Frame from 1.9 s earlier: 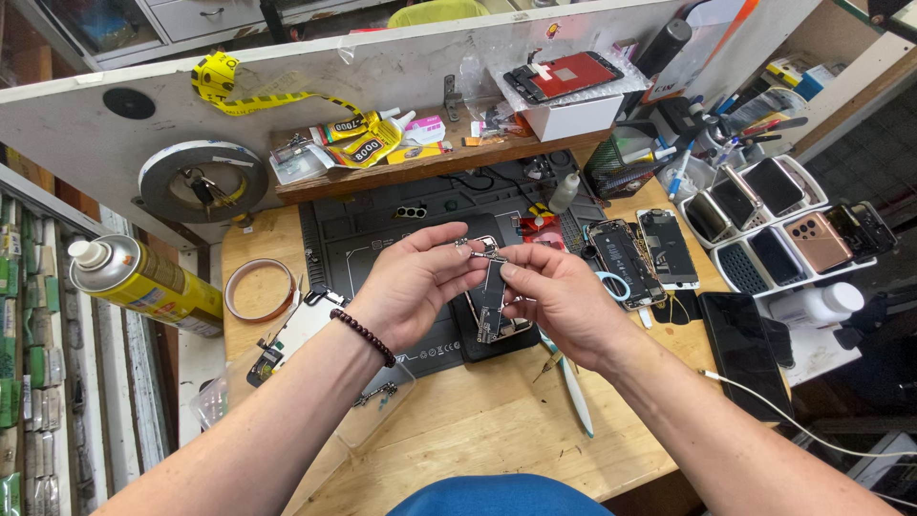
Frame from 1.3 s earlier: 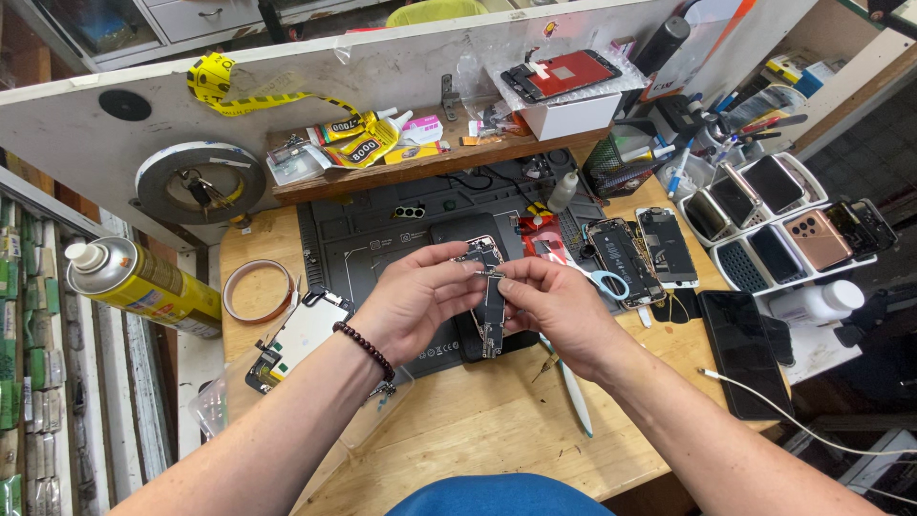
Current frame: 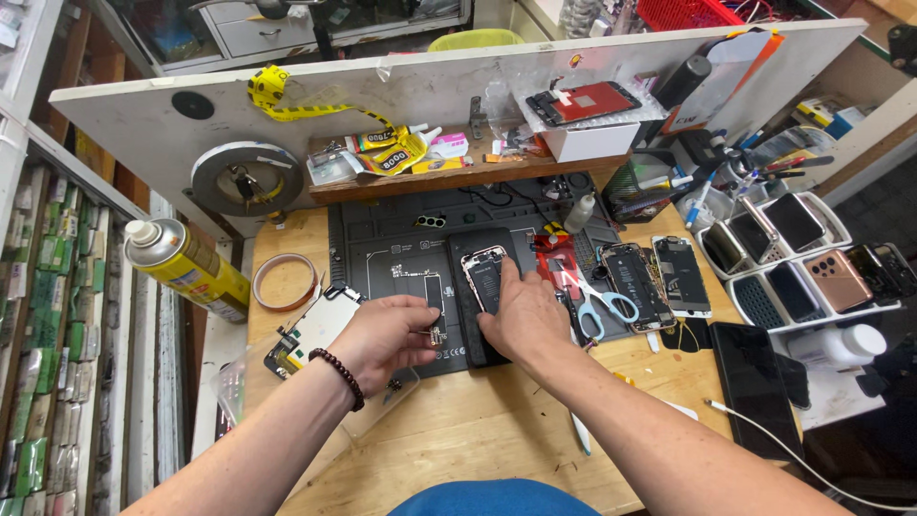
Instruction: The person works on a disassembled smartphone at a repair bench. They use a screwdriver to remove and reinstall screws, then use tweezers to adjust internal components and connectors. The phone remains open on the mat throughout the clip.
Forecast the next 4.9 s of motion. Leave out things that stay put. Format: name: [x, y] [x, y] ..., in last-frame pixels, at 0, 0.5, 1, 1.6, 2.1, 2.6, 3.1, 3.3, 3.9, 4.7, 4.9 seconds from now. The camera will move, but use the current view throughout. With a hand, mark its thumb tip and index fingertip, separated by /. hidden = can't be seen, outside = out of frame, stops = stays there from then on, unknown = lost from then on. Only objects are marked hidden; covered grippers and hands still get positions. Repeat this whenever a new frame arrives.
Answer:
narrow phone logic board: [433, 300] [454, 292] [471, 291] [480, 280] [463, 278] [450, 284] [447, 295] [467, 283] [525, 264] [498, 271] [497, 270]
open phone chassis with white-labelled battery: [490, 282] [491, 284] [628, 358] stops
open rose-gold phone chassis with black battery: [638, 285] [638, 285] [638, 285] [627, 279] [626, 268] [581, 254] [483, 280] [482, 274] [485, 282] stops
left hand: [436, 312]/[432, 309] [455, 306]/[452, 305] [471, 304]/[469, 299] [478, 293]/[475, 290] [464, 289]/[464, 291] [450, 297]/[448, 295] [448, 308]/[444, 303] [468, 296]/[466, 292] [476, 288]/[476, 283] [457, 259]/[446, 237] [461, 267]/[449, 240]
right hand: [481, 322]/[513, 255] [481, 325]/[511, 259] [628, 397]/[630, 319] [626, 300]/[653, 262] [611, 291]/[648, 232] [568, 278]/[610, 216] [484, 266]/[506, 250] [489, 298]/[490, 295] [537, 284]/[536, 281] [506, 282]/[505, 281] [502, 282]/[503, 284]

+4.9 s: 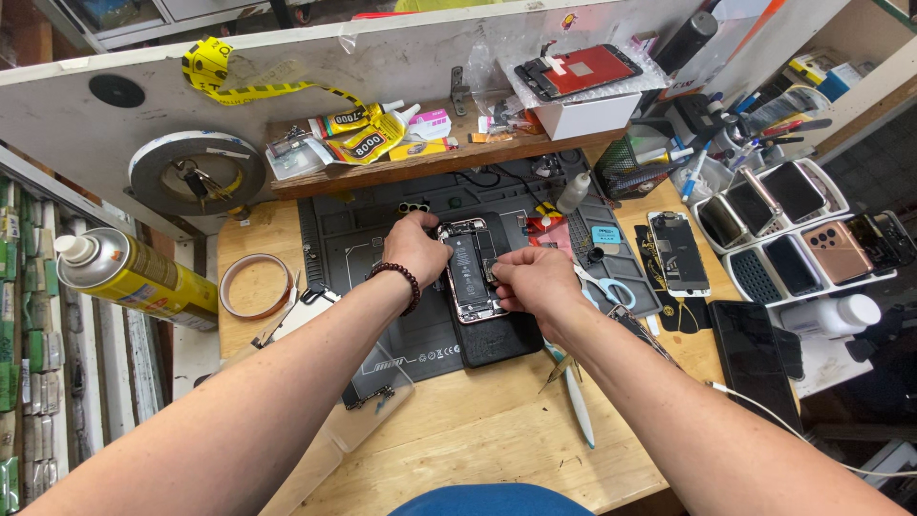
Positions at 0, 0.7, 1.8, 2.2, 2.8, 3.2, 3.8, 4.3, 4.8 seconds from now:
left hand: [448, 252]/[434, 223] [452, 252]/[450, 234] [451, 253]/[455, 238] [451, 253]/[454, 239] [451, 252]/[454, 239] [450, 254]/[443, 236] [450, 255]/[444, 229] [451, 255]/[447, 236] [451, 255]/[447, 237]
right hand: [493, 267]/[494, 268] [498, 269]/[501, 257] [493, 289]/[494, 255] [492, 292]/[490, 270] [491, 290]/[488, 270] [488, 288]/[487, 267] [489, 290]/[485, 267] [489, 279]/[486, 258] [490, 286]/[488, 267]

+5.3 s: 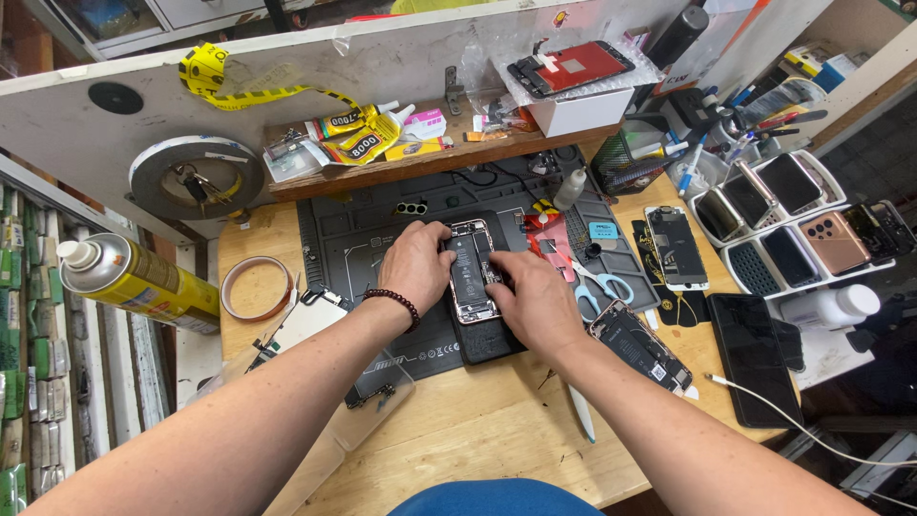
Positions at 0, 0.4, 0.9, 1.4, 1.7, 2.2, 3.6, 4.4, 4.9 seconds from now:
black metal tweezers: hidden hidden hidden hidden hidden [564, 301] [519, 252] [516, 265] [516, 266]
left hand: [449, 255]/[446, 237] [450, 255]/[447, 237] [452, 254]/[446, 235] [454, 255]/[446, 236] [455, 255]/[447, 237] [454, 255]/[429, 243] [482, 260]/[474, 263] stops
right hand: [491, 288]/[493, 262] [490, 289]/[497, 263] [495, 289]/[500, 253] [499, 280]/[499, 260] [535, 287]/[529, 270] [577, 341]/[559, 325] [509, 266]/[521, 251] [509, 274]/[518, 274] [510, 276]/[520, 270]

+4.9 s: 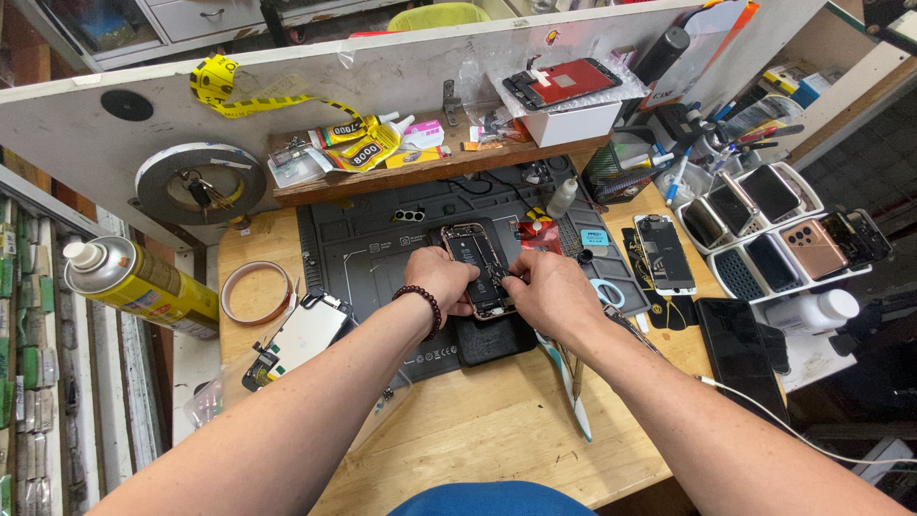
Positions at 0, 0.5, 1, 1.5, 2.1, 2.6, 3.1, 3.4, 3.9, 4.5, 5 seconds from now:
black metal tweezers: [510, 272] [506, 269] [498, 259] [502, 279] [499, 281] [498, 274] [513, 275] [551, 264] [522, 259] stops
left hand: [475, 271]/[469, 270] [476, 270]/[467, 270] [478, 270]/[471, 271] [479, 270]/[472, 272] [480, 271]/[477, 270] [482, 270]/[479, 272] [485, 272]/[479, 274] [479, 265]/[474, 267] [473, 249]/[483, 254] [490, 263]/[482, 257] [487, 268]/[482, 261]
right hand: [505, 282]/[514, 276] [501, 278]/[513, 276] [505, 276]/[513, 271] [500, 291]/[510, 276] [507, 295]/[504, 278] [518, 295]/[512, 282] [517, 291]/[521, 278] [526, 269]/[529, 273] [502, 273]/[496, 267] [503, 284]/[506, 280] [502, 284]/[507, 281]

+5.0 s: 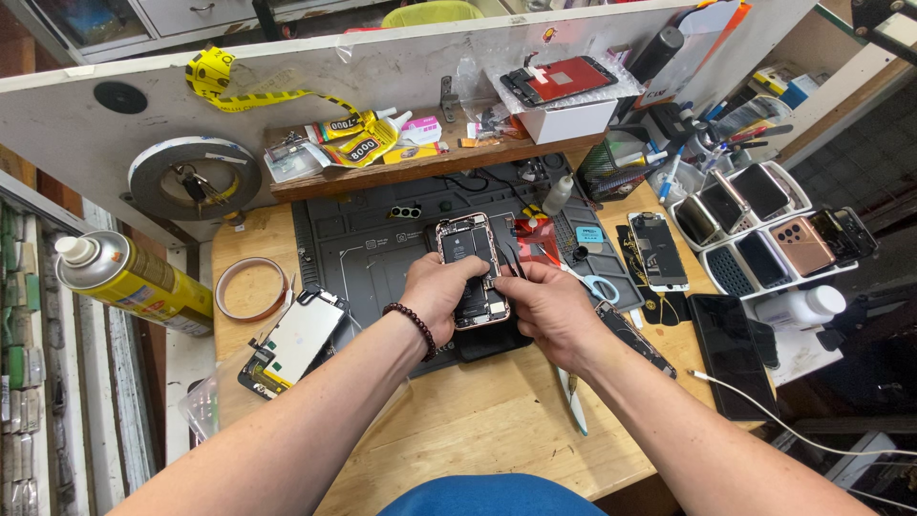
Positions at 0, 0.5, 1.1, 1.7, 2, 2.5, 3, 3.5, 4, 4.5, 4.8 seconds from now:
narrow phone logic board: [486, 254] [486, 252] [492, 252] [496, 255] [490, 261] [480, 274] [476, 279] stops
open rose-gold phone chassis with black battery: [473, 269] [473, 267] [479, 268] [483, 269] [478, 278] [468, 285] [463, 291] stops
black metal tweezers: [513, 261] [515, 260] [518, 258] [518, 256] [513, 254] [503, 247] [483, 248] [472, 246] [468, 247] [482, 245] [474, 260]
left hand: [483, 265]/[478, 258] [487, 264]/[478, 255] [486, 263]/[477, 253] [480, 274]/[480, 256] [467, 243]/[470, 238] [454, 263]/[437, 245] [440, 245]/[436, 244] [439, 255]/[434, 255] [441, 254]/[434, 251] [437, 241]/[439, 237] [444, 246]/[446, 236]
right hand: [498, 281]/[503, 278] [496, 281]/[500, 278] [503, 277]/[504, 281] [504, 270]/[505, 277] [494, 269]/[492, 269] [481, 252]/[493, 252] [476, 253]/[483, 239] [466, 255]/[465, 238] [465, 255]/[460, 240] [473, 252]/[475, 235] [475, 270]/[479, 259]

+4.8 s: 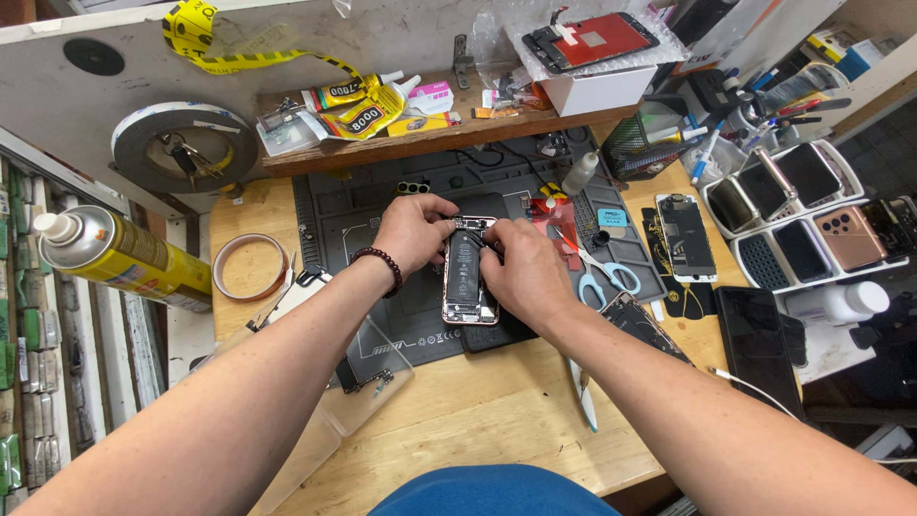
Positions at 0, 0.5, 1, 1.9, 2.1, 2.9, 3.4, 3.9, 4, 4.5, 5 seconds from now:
black metal tweezers: [486, 241] [480, 240] [478, 240] [478, 244] [485, 240] [488, 240] [481, 244] [484, 248] [495, 243] [511, 243] [510, 237]
right hand: [486, 252]/[491, 240] [480, 249]/[485, 238] [482, 252]/[483, 236] [482, 257]/[483, 242] [485, 248]/[487, 235] [491, 250]/[494, 238] [488, 254]/[490, 244] [489, 257]/[490, 245] [497, 253]/[499, 241] [511, 252]/[514, 241] [511, 240]/[512, 231]

